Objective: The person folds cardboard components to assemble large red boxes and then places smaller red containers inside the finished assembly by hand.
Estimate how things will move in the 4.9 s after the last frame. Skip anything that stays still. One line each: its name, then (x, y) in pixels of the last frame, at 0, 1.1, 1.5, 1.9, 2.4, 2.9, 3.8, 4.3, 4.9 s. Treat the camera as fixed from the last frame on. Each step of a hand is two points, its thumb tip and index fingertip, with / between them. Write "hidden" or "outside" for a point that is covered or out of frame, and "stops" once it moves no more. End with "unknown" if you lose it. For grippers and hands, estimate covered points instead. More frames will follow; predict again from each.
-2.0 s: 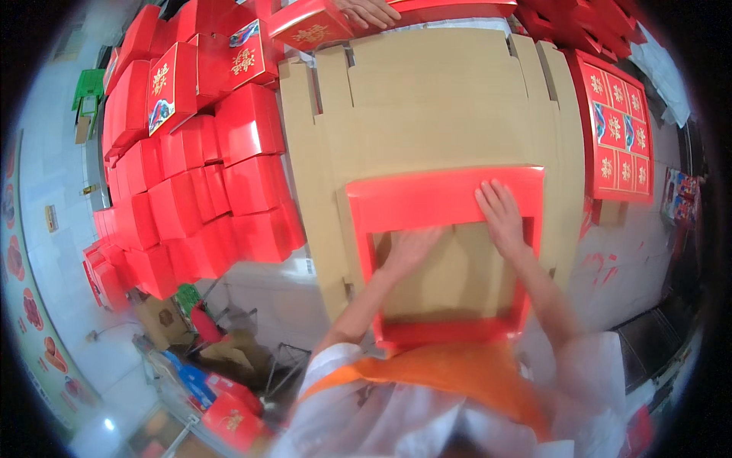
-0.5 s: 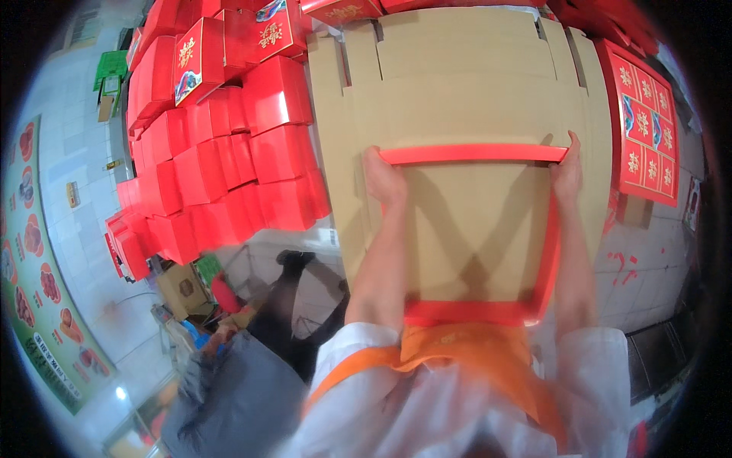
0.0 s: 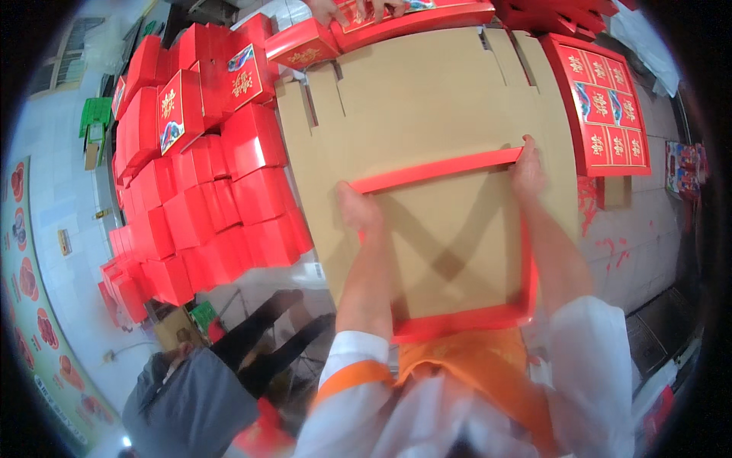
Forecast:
red cardboard box tray: (448, 246) (445, 246) (448, 241) (447, 244) (450, 243) (614, 102) hidden hidden hidden
red cardboard box tray, brown inside: (423, 149) (423, 149) (423, 149) (423, 149) (423, 149) (423, 149) (423, 149) (445, 181) (443, 226)
left hand: (364, 194)/(350, 190) (482, 157)/(483, 141) (501, 154)/(501, 149) (502, 154)/(499, 140) (399, 318)/(387, 307) (441, 201)/(421, 179) (453, 186)/(434, 167) (390, 221)/(362, 211) (350, 280)/(340, 266)
right hand: (516, 157)/(528, 138) (514, 170)/(524, 148) (515, 176)/(520, 157) (508, 172)/(521, 149) (521, 300)/(530, 283) (638, 266)/(645, 243) (648, 54)/(639, 49) (566, 225)/(580, 212) (586, 246)/(587, 221)

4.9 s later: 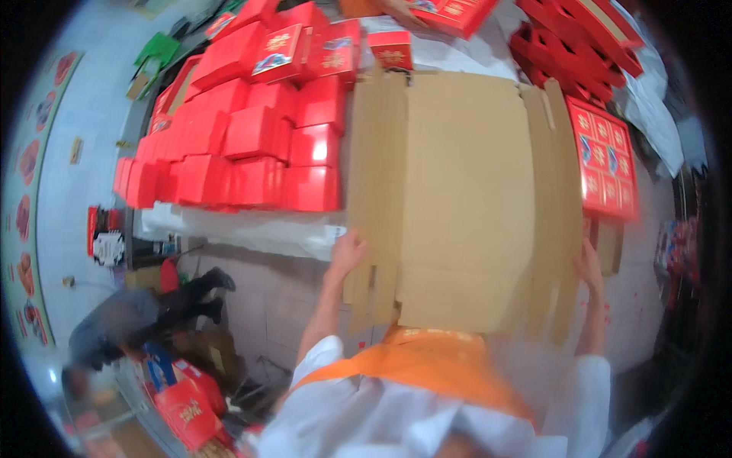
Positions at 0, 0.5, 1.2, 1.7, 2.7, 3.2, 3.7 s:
left hand: (364, 246)/(357, 234) (394, 236)/(375, 220) (405, 243)/(411, 211) (408, 237)/(406, 210) (375, 289)/(393, 274) (406, 276)/(408, 267) (420, 273)/(423, 270)
right hand: (575, 253)/(576, 232) (525, 244)/(537, 231) (503, 255)/(534, 229) (498, 239)/(536, 221) (533, 248)/(548, 227) (539, 245)/(556, 221) (539, 305)/(530, 286)

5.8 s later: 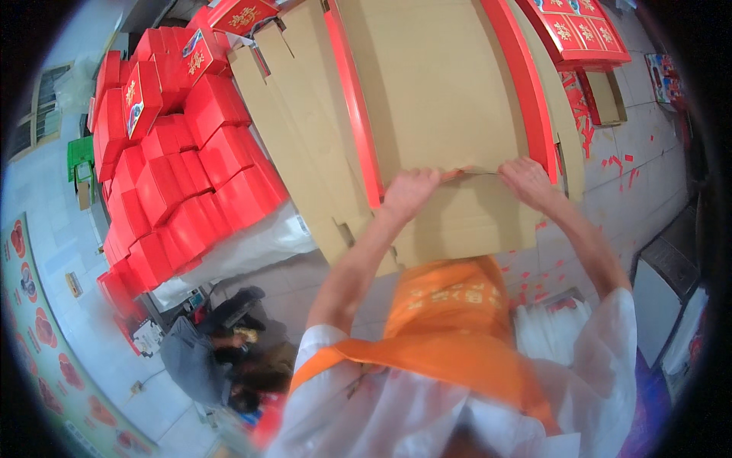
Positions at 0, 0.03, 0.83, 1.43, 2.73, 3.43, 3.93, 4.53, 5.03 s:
red cardboard box tray, brown inside: (435, 86) (435, 86) (429, 95) (430, 89) (432, 78) (421, 88) (419, 93) (416, 117) (419, 125)
left hand: (427, 185)/(428, 181) (427, 185)/(428, 181) (461, 202)/(464, 195) (464, 200)/(466, 194) (431, 204)/(433, 185) (436, 236)/(431, 208) (457, 218)/(452, 200) (466, 254)/(460, 227) (321, 94)/(309, 95)
right hand: (504, 179)/(507, 174) (504, 179)/(507, 175) (511, 194)/(506, 177) (535, 248)/(531, 233) (509, 184)/(500, 171) (527, 194)/(518, 182) (497, 211)/(491, 197) (496, 238)/(489, 219) (444, 30)/(447, 18)

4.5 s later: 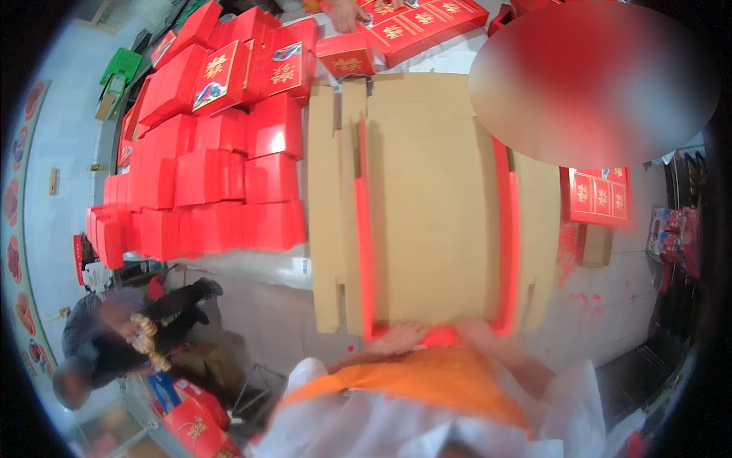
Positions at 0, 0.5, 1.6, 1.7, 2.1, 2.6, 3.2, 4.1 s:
red cardboard box tray, brown inside: (435, 223) (435, 235) (435, 259) (433, 260) (435, 260) (435, 263) (435, 256) (439, 267)
left hand: (428, 344)/(432, 322) (374, 173)/(363, 167) (418, 192)/(408, 192) (419, 191)/(410, 192) (418, 195)/(411, 196) (423, 196)/(417, 193) (434, 202)/(443, 192) (438, 236)/(441, 221)
right hand: (455, 339)/(455, 322) (491, 165)/(499, 153) (465, 183)/(470, 182) (463, 185)/(469, 184) (462, 187)/(469, 187) (461, 196)/(463, 192) (450, 139)/(452, 125) (479, 220)/(465, 199)

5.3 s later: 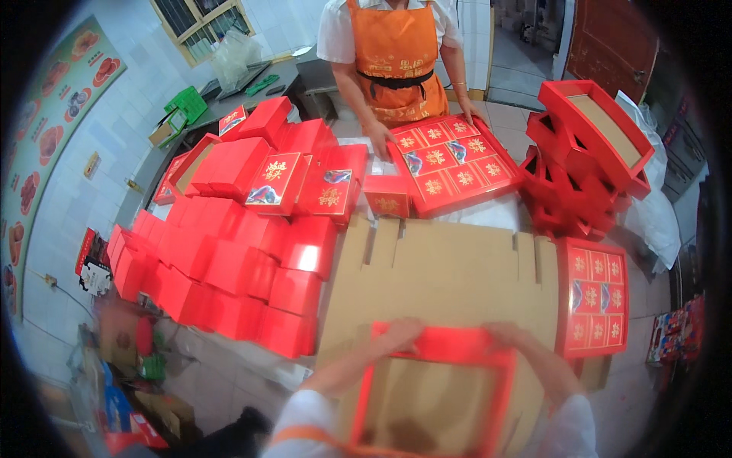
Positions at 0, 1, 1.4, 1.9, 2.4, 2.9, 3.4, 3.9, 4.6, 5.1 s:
red cardboard box tray, brown inside: (435, 395) (441, 394) (445, 392) (438, 396) (436, 397) (434, 398) (510, 369) (659, 206) (621, 138) (621, 138)
brown and red cardboard box blank: (440, 303) (440, 303) (440, 303) (440, 303) (440, 303) (440, 303) (440, 303) (440, 303) (440, 303) (435, 340)
left hand: (418, 353)/(422, 327) (392, 327)/(396, 321) (398, 324)/(395, 324) (392, 331)/(393, 327) (389, 336)/(391, 316) (363, 446)/(355, 436) (404, 403)/(401, 390) (454, 350)/(448, 332) (449, 356)/(445, 337) (410, 360)/(395, 343)
right hand: (485, 355)/(481, 329) (509, 338)/(507, 330) (506, 335)/(517, 320) (502, 334)/(513, 326) (509, 347)/(524, 331) outside/(491, 448) outside/(519, 451) (666, 323)/(660, 311) (613, 328)/(616, 324) (532, 398)/(545, 389)

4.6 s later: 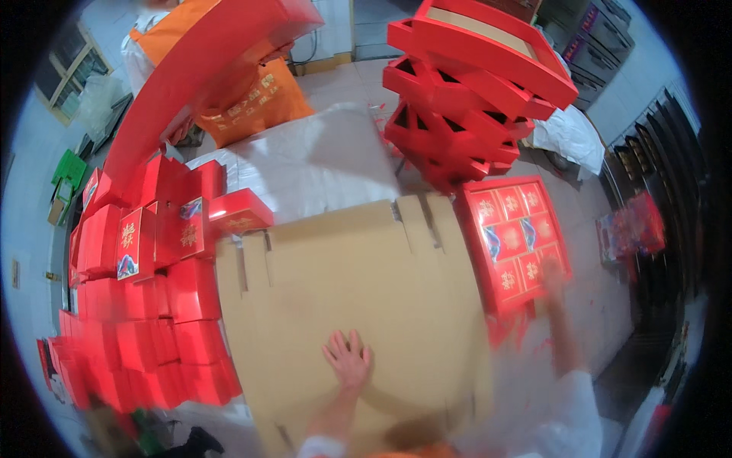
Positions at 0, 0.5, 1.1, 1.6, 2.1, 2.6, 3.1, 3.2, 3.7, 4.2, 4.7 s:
brown and red cardboard box blank: (352, 321) (353, 340) (353, 353) (351, 340) (354, 339) (361, 366) (359, 371) (357, 371) (372, 355) (374, 373) (359, 383)
left hand: (366, 350)/(353, 333) (329, 367)/(306, 355) (289, 408)/(265, 396) (272, 409)/(248, 399) (265, 412)/(251, 405) (270, 424)/(267, 412) (280, 408)/(290, 397) (283, 408)/(290, 394) (313, 397)/(299, 387) (307, 432)/(316, 420) (293, 437)/(303, 424)
right hand: (547, 263)/(550, 256) (480, 356)/(492, 341) (459, 362)/(469, 350) (482, 380)/(492, 368) (481, 372)/(487, 362) (493, 384)/(496, 368) (467, 383)/(466, 365) (450, 381)/(459, 358) (454, 376)/(466, 360) (453, 385)/(458, 367) (470, 421)/(458, 411)

